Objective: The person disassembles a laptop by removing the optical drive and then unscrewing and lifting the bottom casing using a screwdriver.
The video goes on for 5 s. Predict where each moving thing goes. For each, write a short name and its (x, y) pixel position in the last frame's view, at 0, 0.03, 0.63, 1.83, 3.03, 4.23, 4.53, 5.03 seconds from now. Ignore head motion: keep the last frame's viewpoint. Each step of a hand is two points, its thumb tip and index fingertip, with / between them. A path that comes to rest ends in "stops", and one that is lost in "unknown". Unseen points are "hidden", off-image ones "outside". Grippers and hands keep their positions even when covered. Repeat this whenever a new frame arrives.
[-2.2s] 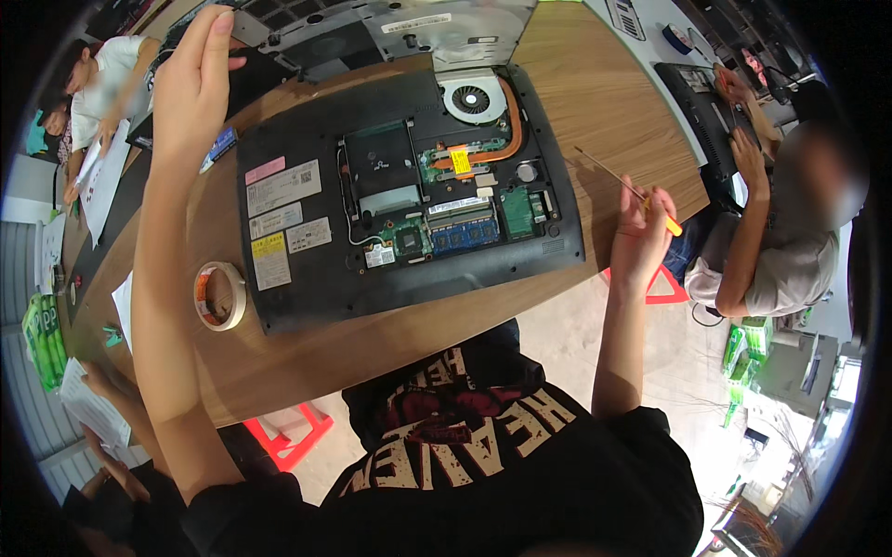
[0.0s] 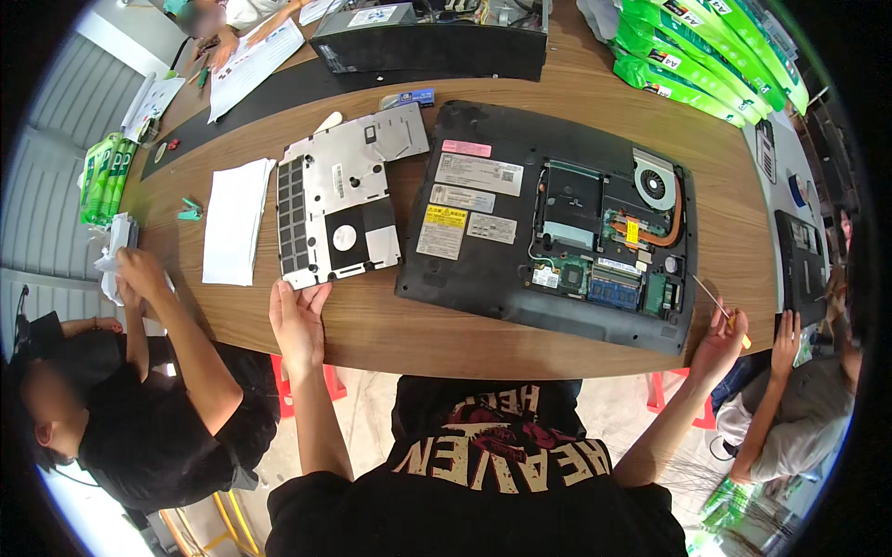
black laptop: (552, 223) (552, 223) (552, 223) (555, 237) (561, 231) (561, 231) (560, 232) (582, 223)
yellow and red screwdriver: (725, 313) (726, 317) (722, 326) (716, 312) (718, 285) (726, 259) (717, 272) (728, 264)
left hand: (281, 280)/(298, 269) (283, 279)/(300, 268) (262, 272)/(253, 258) (464, 207)/(455, 160) (438, 244)/(441, 201) (432, 249)/(420, 206) (422, 235)/(414, 198) (447, 209)/(447, 180)
right hand: (741, 324)/(736, 313) (741, 325)/(736, 315) (747, 320)/(740, 316) (731, 277)/(728, 262) (725, 252)/(719, 233) (720, 255)/(720, 233) (703, 257)/(711, 237) (716, 247)/(721, 231)

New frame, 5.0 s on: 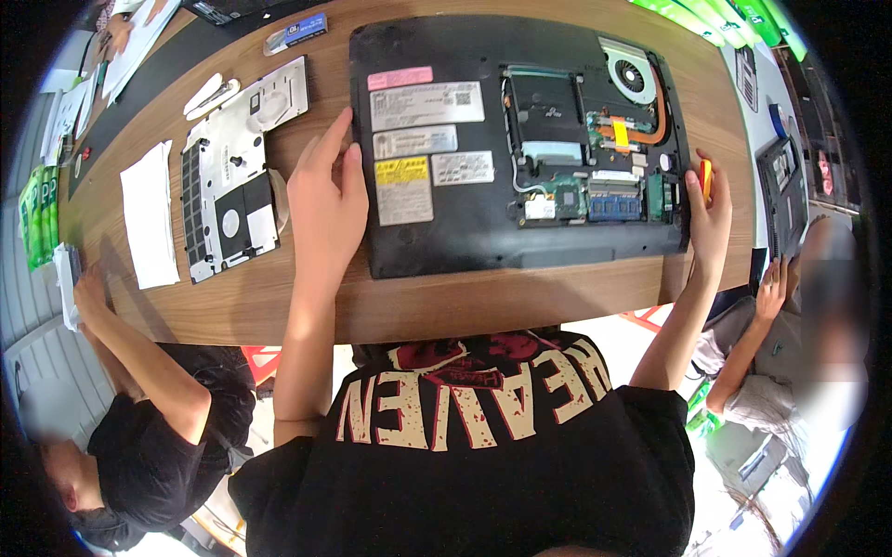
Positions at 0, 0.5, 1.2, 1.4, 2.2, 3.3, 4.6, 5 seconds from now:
yellow and red screwdriver: (705, 192) (702, 220) (604, 134) (585, 125) hidden (680, 55) (715, 93) (712, 105)
left hand: (349, 152)/(345, 116) (437, 271)/(386, 167) (447, 259)/(400, 165) (443, 261)/(401, 165) (439, 262)/(399, 165) (461, 249)/(455, 181) (514, 212)/(539, 175) (510, 210)/(535, 180)
right hand: (691, 173)/(696, 154) (750, 173)/(734, 147) (620, 75)/(623, 85) (590, 62)/(595, 76) (498, 44)/(536, 57) (698, 34)/(735, 17) (735, 76)/(768, 74) (722, 90)/(758, 82)

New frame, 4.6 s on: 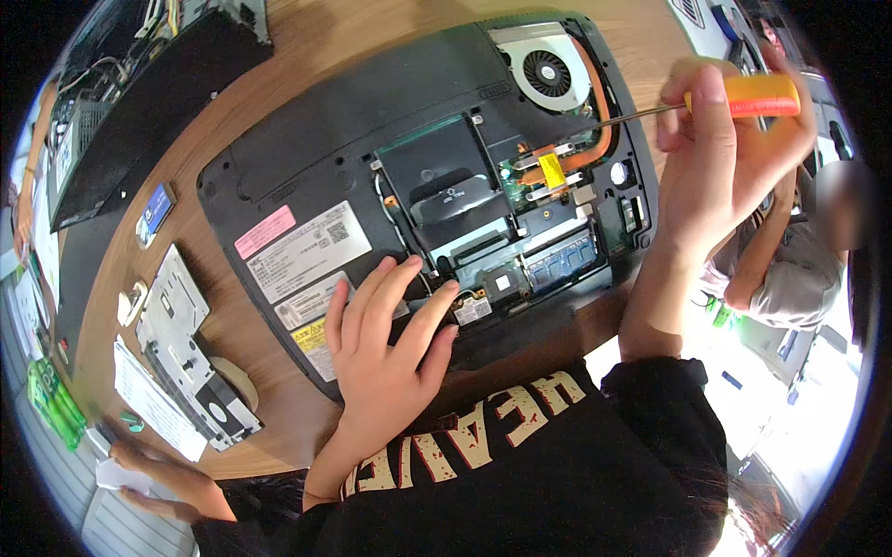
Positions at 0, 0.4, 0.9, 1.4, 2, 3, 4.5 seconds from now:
yellow and red screwdriver: (676, 107) (672, 131) (660, 135) (646, 138) (640, 133) (579, 160) (602, 94)
left hand: (441, 328)/(451, 288) (436, 327)/(450, 292) (421, 333)/(436, 299) (424, 333)/(439, 297) unknown
right hand: (710, 74)/(766, 61) (689, 103)/(747, 73) (675, 118)/(729, 79) (664, 119)/(721, 79) (667, 122)/(712, 62) (602, 75)/(640, 61) (590, 79)/(609, 31)

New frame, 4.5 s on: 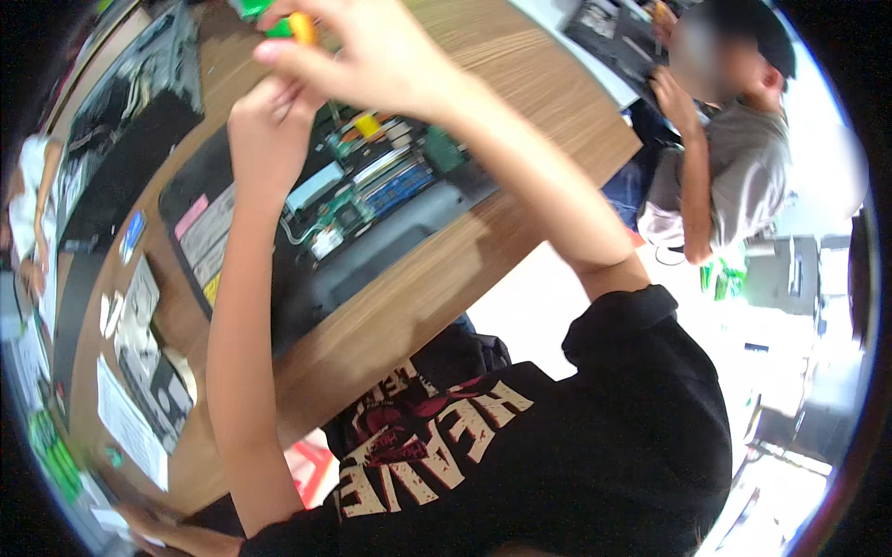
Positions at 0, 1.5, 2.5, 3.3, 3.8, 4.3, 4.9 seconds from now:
yellow and red screwdriver: (304, 36) (332, 54) (312, 70) (327, 67) (330, 58) (322, 69) (329, 59)
left hand: (320, 81)/(315, 64) (346, 87)/(349, 83) (371, 107)/(361, 104) (360, 124)/(352, 118) (335, 112)/(336, 99) (362, 119)/(357, 118) (353, 130)/(348, 122)
right hand: (285, 33)/(288, 12) (287, 36)/(347, 6) (320, 32)/(331, 5) (353, 38)/(318, 33) (362, 18)/(315, 11) (246, 19)/(257, 46) (329, 12)/(326, 4)

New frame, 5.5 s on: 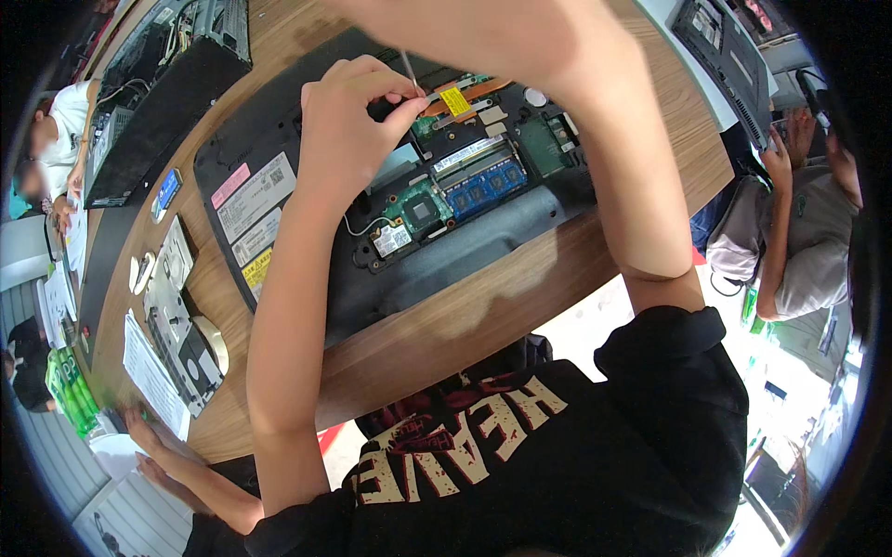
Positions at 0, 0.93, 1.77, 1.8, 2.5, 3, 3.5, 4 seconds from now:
laptop bottom cover panel: (177, 317) (177, 317) (177, 317) (177, 317) (177, 317) (178, 321) (173, 279) (173, 279)
yellow and red screwdriver: (408, 67) (446, 40) (432, 45) (418, 52) outside (418, 44) (421, 115) (433, 123)
left hand: (421, 104)/(414, 100) (409, 98)/(410, 87) (424, 91)/(412, 79) (422, 91)/(407, 80) (261, 368)/(258, 362) (201, 407)/(204, 397) (208, 356)/(202, 355) (234, 346)/(194, 344)
right hand: outside outside outside outside outside outside (439, 41)/(385, 5) (456, 51)/(409, 19)

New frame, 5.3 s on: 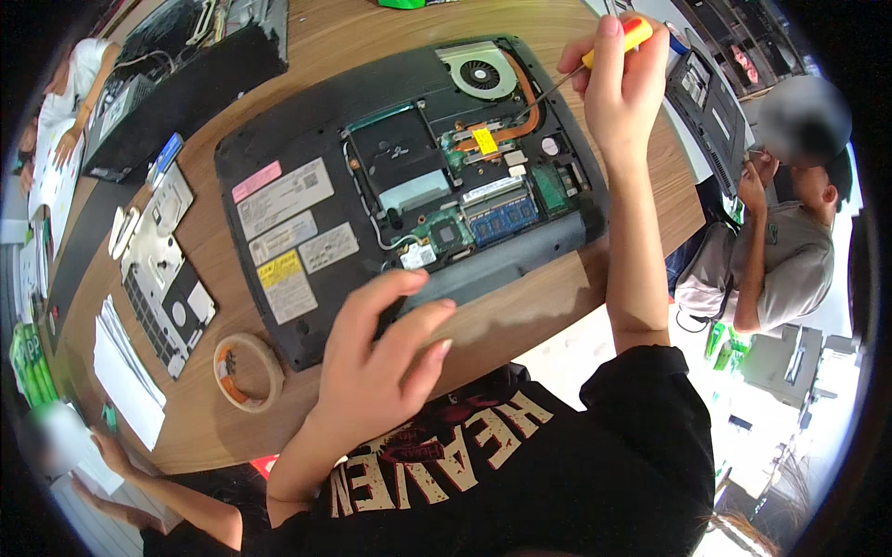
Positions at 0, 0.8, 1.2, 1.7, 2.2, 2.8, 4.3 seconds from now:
yellow and red screwdriver: (578, 70) (575, 79) (575, 79) (553, 70) (546, 74) (533, 56) hidden
left hand: (437, 341)/(444, 304) (422, 333)/(434, 315) (426, 333)/(434, 315) (433, 336)/(444, 316) (429, 328)/(439, 315) (537, 69)/(533, 37) (543, 67)/(549, 63)
right hand: (603, 22)/(606, 29) (598, 38)/(606, 41) (601, 37)/(605, 39) (558, 37)/(578, 24) (575, 43)/(598, 7) (547, 7)/outside (525, 21)/(554, 29)

